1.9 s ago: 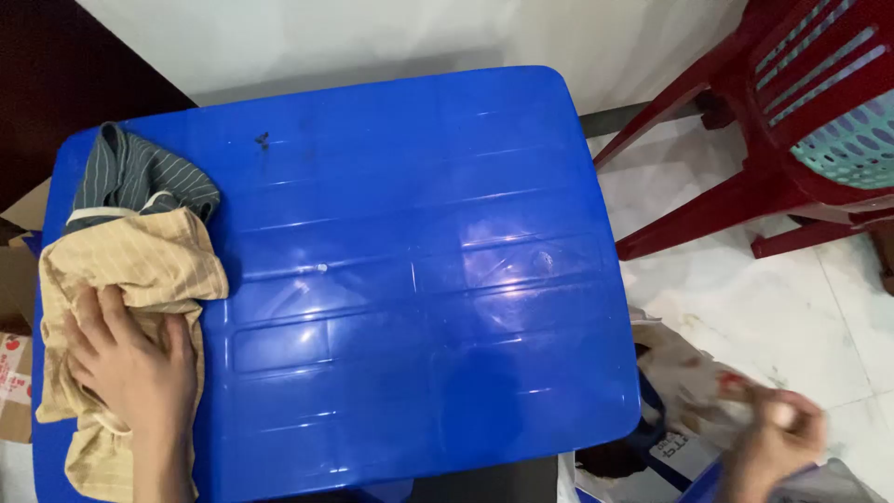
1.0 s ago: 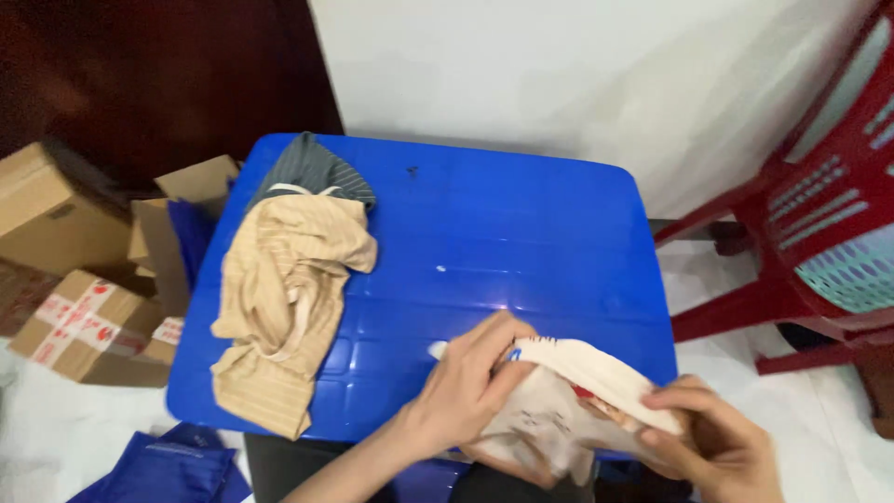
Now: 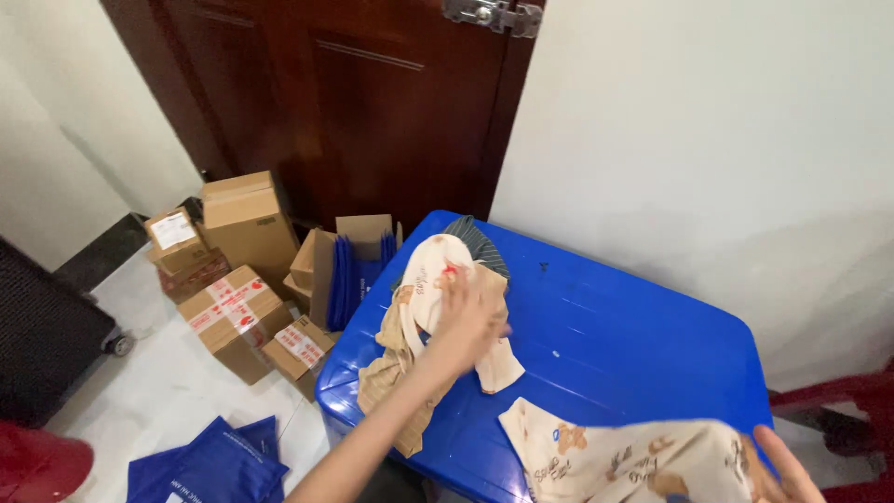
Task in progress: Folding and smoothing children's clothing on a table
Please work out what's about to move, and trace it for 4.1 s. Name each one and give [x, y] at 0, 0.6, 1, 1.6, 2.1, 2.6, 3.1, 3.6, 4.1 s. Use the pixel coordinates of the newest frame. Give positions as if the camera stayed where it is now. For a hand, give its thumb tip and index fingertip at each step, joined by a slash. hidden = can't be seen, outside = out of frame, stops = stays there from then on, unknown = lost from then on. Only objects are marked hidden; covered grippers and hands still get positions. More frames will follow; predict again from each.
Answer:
cream teddy-bear print tank top: [670, 474] [703, 484] [671, 465] [577, 413] [582, 411] [582, 395] [668, 310] [618, 368] [594, 404]
left hand: [490, 325]/[490, 281] [544, 427]/[563, 377] [544, 450]/[539, 437] [496, 417]/[496, 381] [495, 427]/[509, 386] [480, 404]/[490, 375] [557, 225]/[559, 216] [531, 376]/[541, 375] [519, 423]/[509, 425]

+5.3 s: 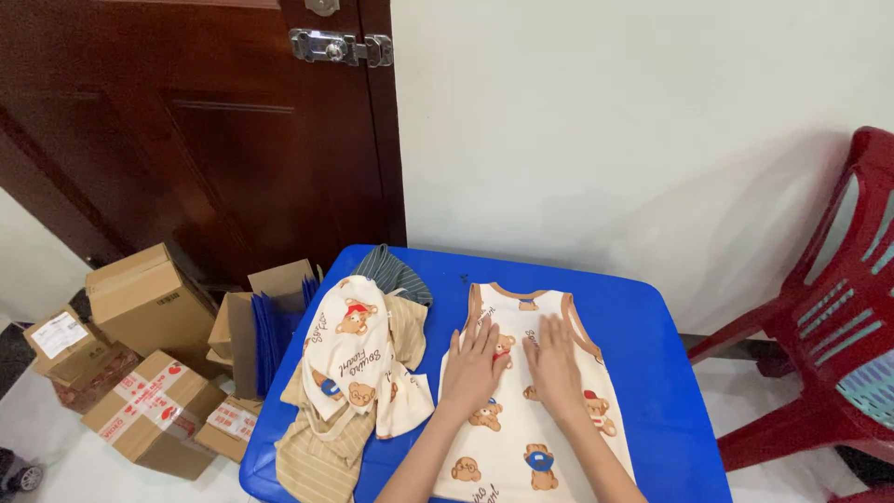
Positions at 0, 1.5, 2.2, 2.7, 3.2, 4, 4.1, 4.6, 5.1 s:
left hand: [508, 354]/[496, 323] [480, 325]/[472, 322] [479, 323]/[470, 322] [479, 324]/[461, 333] [468, 336]/[452, 336] [520, 324]/[505, 299] stops
right hand: [526, 339]/[543, 317] [528, 316]/[545, 300] [528, 316]/[545, 300] [529, 316]/[545, 299] [528, 317]/[545, 300] [528, 317]/[547, 302] [530, 315]/[551, 302] [538, 313]/[550, 297] [531, 356]/[539, 330]

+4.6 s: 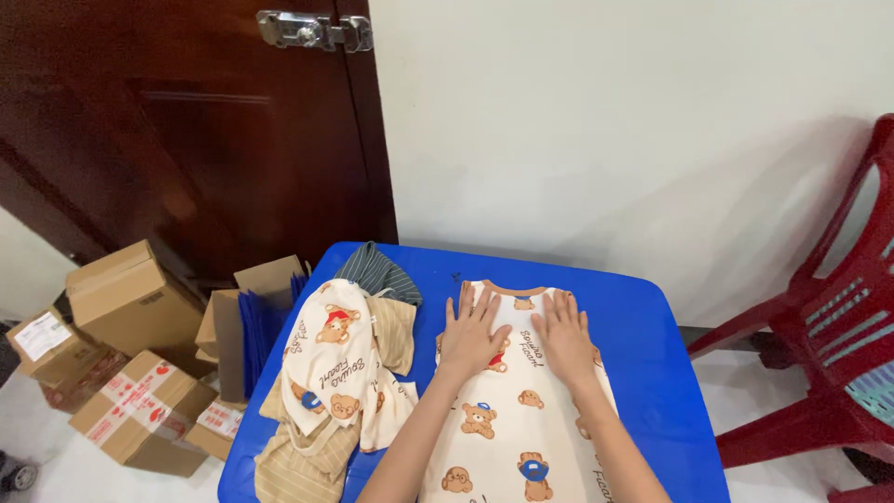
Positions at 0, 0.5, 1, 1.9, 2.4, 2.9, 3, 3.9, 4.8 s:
left hand: [510, 328]/[498, 298] [509, 329]/[497, 299] [516, 368]/[507, 331] [495, 441]/[469, 391] [491, 441]/[464, 397] [490, 405]/[465, 367] [490, 405]/[465, 367] [488, 410]/[467, 371] [488, 410]/[469, 375]
right hand: [532, 316]/[545, 297] [524, 363]/[533, 334] [560, 407]/[567, 370] [564, 467]/[577, 420] [563, 414]/[587, 386] [555, 400]/[577, 373] [555, 400]/[577, 373] [556, 424]/[570, 393] [558, 424]/[579, 392]

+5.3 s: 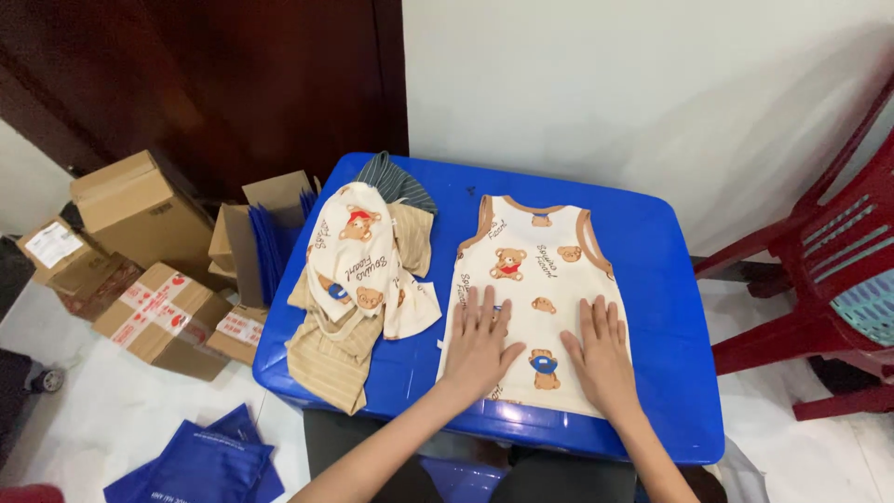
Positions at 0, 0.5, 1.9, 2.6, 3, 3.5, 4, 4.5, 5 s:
left hand: [526, 345]/[508, 302] [520, 357]/[501, 312] [530, 336]/[535, 312] [634, 396]/[625, 400] [609, 398]/[611, 395] [596, 399]/[595, 401] [592, 401]/[590, 404] [600, 412]/[590, 403] [605, 414]/[593, 411]
right hand: [563, 336]/[583, 304] [552, 362]/[565, 321] [612, 245]/[606, 257] [602, 264]/[609, 265] [586, 263]/[585, 259] [579, 250]/[581, 258] [583, 260]/[588, 256] [595, 287]/[592, 281] [581, 295]/[586, 268]

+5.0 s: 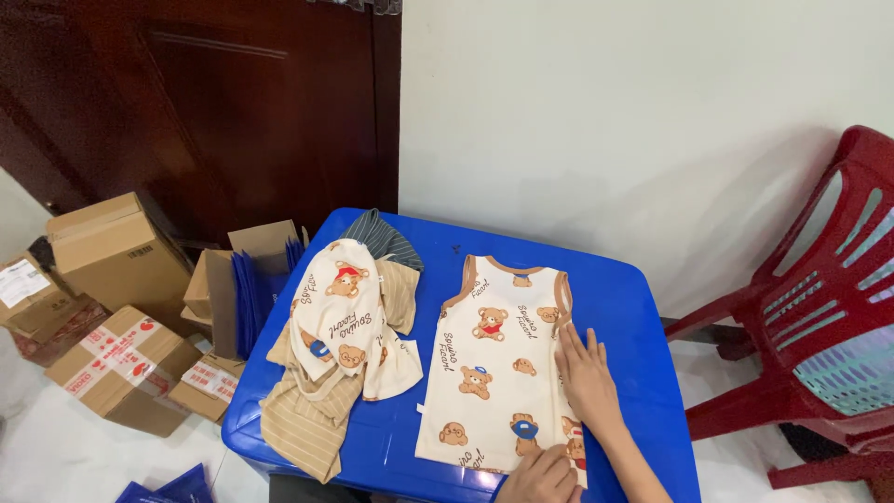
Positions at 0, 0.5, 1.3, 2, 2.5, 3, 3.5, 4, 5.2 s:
left hand: [580, 479]/[569, 476] [573, 471]/[567, 473] [572, 470]/[570, 468] [561, 459]/[568, 466] [533, 457]/[527, 447] [436, 448]/[424, 411] [442, 449]/[456, 430] [481, 456]/[481, 454] [476, 460]/[476, 445]
right hand: [556, 354]/[561, 327] [560, 383]/[566, 352] [556, 357]/[559, 330] [545, 365]/[558, 337] [527, 368]/[537, 342] [432, 316]/[442, 309] [462, 309]/[464, 297] [477, 313]/[479, 303] [464, 321]/[467, 299]

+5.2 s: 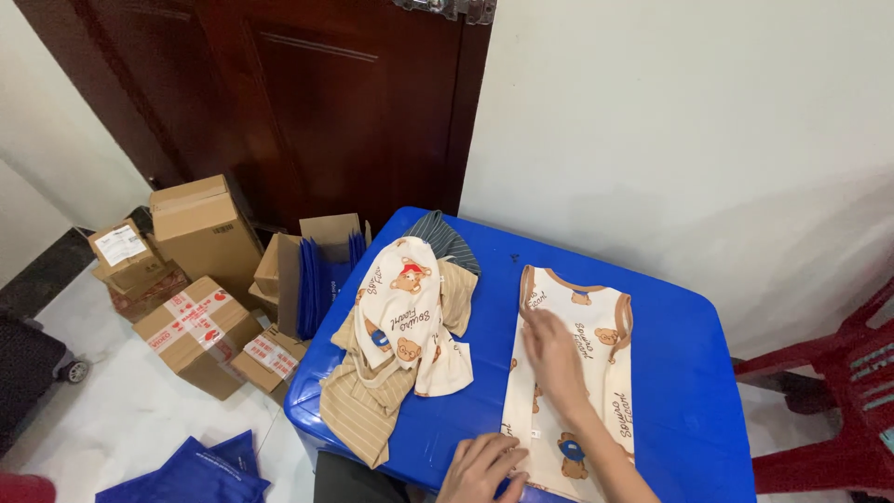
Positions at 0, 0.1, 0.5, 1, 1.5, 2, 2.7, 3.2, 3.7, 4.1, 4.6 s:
cream teddy-bear print shorts: [405, 310] [405, 310] [405, 310] [405, 310] [405, 310] [405, 310] [405, 310] [410, 312] [440, 337] [540, 399] [561, 442]
left hand: [526, 472]/[527, 457] [525, 469]/[526, 457] [523, 468]/[525, 469] [524, 470]/[526, 467] [524, 465]/[525, 465] [524, 469]/[525, 466] [439, 378]/[443, 368] [404, 257]/[399, 254] [442, 256]/[450, 248] [565, 322]/[580, 290] [515, 372]/[545, 382]
right hand: [523, 330]/[527, 308] [509, 343]/[516, 315] [497, 344]/[515, 311] [496, 359]/[516, 323] [493, 383]/[508, 340] [531, 379]/[545, 342] [625, 369]/[628, 349] [624, 363]/[634, 344] [656, 357]/[650, 347] [552, 414]/[528, 377] [631, 434]/[631, 404]

